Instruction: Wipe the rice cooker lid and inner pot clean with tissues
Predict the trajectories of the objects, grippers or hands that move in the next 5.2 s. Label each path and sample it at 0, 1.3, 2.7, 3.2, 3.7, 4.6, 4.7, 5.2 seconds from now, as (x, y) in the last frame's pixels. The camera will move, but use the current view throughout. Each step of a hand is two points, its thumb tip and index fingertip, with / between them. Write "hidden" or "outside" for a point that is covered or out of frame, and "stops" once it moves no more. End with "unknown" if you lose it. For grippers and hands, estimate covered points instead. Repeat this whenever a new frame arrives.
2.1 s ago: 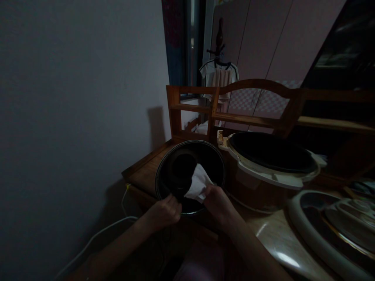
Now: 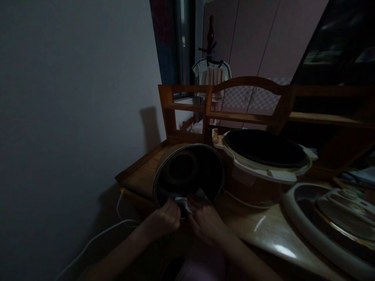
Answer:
white tissue: (189, 201) (189, 205) (194, 200) (184, 204) (198, 203) (205, 206) (205, 206) (201, 211)
left hand: (177, 212)/(178, 207) (182, 215)/(181, 207) (181, 214)/(180, 211) (181, 213)/(185, 205) (179, 213)/(179, 210) (174, 214)/(177, 206) (174, 213)/(176, 206) (174, 223)/(172, 207)
right hand: (189, 214)/(182, 203) (189, 224)/(187, 201) (191, 223)/(194, 195) (185, 229)/(177, 206) (200, 216)/(193, 198) (223, 213)/(203, 202) (222, 213)/(203, 202) (210, 219)/(199, 206)

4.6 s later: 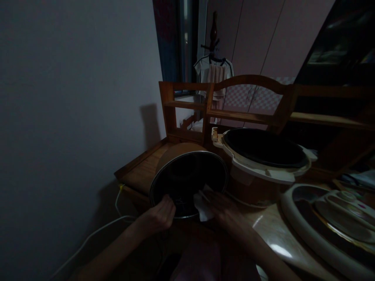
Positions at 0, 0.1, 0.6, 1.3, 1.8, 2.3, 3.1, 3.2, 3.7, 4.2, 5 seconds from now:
black inner pot: (189, 180) (188, 181) (186, 180) (191, 176) (180, 173) (185, 166) (185, 166) (184, 166) (184, 162) stops
white tissue: (203, 204) (203, 204) (198, 209) (192, 209) (160, 198) (180, 192) (181, 192) (180, 192) (181, 189) stops
left hand: (172, 211)/(175, 203) (171, 210)/(174, 203) (171, 220)/(169, 204) (163, 182)/(158, 175) (159, 158)/(161, 146) (177, 146)/(177, 136) (176, 147)/(176, 136) (174, 146)/(173, 136) (175, 142)/(177, 134) (176, 140)/(177, 134) (172, 142)/(175, 133)
right hand: (220, 211)/(201, 200) (219, 211)/(200, 200) (207, 216)/(197, 204) (199, 215)/(190, 202) (157, 216)/(155, 197) (178, 204)/(176, 189) (190, 207)/(179, 191) (189, 207)/(178, 191) (189, 202)/(180, 187) stops

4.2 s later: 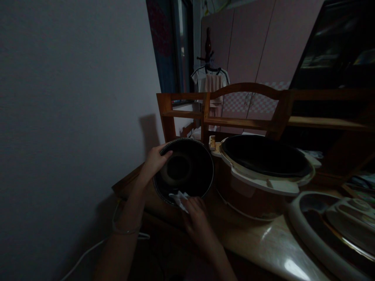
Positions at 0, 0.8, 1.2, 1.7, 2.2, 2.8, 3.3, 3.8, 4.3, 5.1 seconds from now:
black inner pot: (183, 172) (182, 174) (182, 180) stops
white tissue: (180, 201) (179, 202) (180, 209) (174, 212) (159, 204) (173, 212) (176, 213) (177, 213) (182, 214) (182, 213)
left hand: (173, 151)/(175, 144) (169, 153)/(172, 143) (167, 159)/(173, 148) (168, 166)/(174, 154) (163, 166)/(170, 153) (165, 165)/(172, 152) stops
right hand: (187, 214)/(178, 200) (187, 217)/(177, 200) (191, 224)/(177, 206) (173, 233)/(170, 208) (158, 217)/(154, 227) (175, 220)/(169, 211) (179, 221)/(171, 212) (182, 222)/(173, 210) (187, 219)/(181, 213) (188, 220)/(182, 210)

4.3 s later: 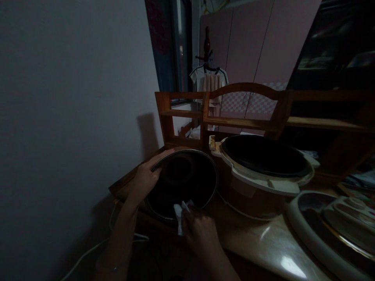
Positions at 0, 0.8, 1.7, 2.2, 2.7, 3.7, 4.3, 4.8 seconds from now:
white tissue: (182, 215) (181, 214) (181, 214) (177, 207) (159, 198) (204, 181) (204, 178) (185, 191)
left hand: (165, 165)/(173, 152) (167, 164)/(175, 151) (169, 162)/(176, 150) (171, 159)/(180, 147) (165, 161)/(172, 148) (179, 154)/(193, 150) (186, 153)/(200, 150) (187, 153)/(197, 150)
right hand: (187, 220)/(181, 214) (188, 221)/(181, 211) (189, 221)/(181, 210) (181, 210)/(175, 209) (164, 202)/(158, 211) (205, 187)/(197, 176) (205, 188)/(199, 176) (183, 202)/(185, 185)

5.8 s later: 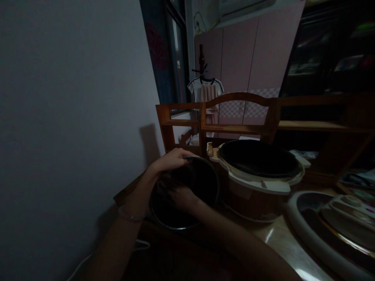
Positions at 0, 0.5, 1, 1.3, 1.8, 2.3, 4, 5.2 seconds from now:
white tissue: (163, 187) (165, 180) (189, 172) (191, 183) (174, 200) (164, 199) (180, 172) (171, 197)
left hand: (191, 162)/(201, 159) (191, 165)/(200, 161) (180, 163)/(194, 156) (184, 163)/(198, 158) (189, 162)/(203, 159) (185, 163)/(200, 159) (183, 160)/(196, 156) (182, 161)/(195, 156)
right hand: (166, 198)/(161, 186) (173, 187)/(166, 178) (181, 188)/(185, 176) (184, 196)/(185, 196) (172, 207)/(178, 202) (170, 199)/(173, 203) (179, 180)/(182, 181) (176, 211)/(177, 209)

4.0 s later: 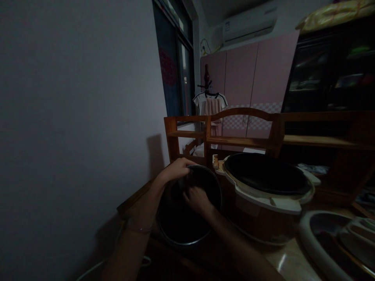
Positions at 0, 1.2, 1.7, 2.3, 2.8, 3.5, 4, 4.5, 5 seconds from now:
white tissue: (185, 183) (175, 210) (178, 199) (182, 186) (185, 185) (171, 198) (190, 196) (191, 185) (182, 182)
left hand: (190, 172)/(202, 168) (188, 173)/(201, 169) (188, 171)/(200, 167) (191, 172)/(205, 169) (186, 173)/(199, 169) (185, 173)/(199, 168) (182, 175)/(196, 168) (187, 175)/(200, 171) (187, 173)/(201, 169)
right hand: (184, 192)/(186, 194) (180, 226)/(181, 224) unknown

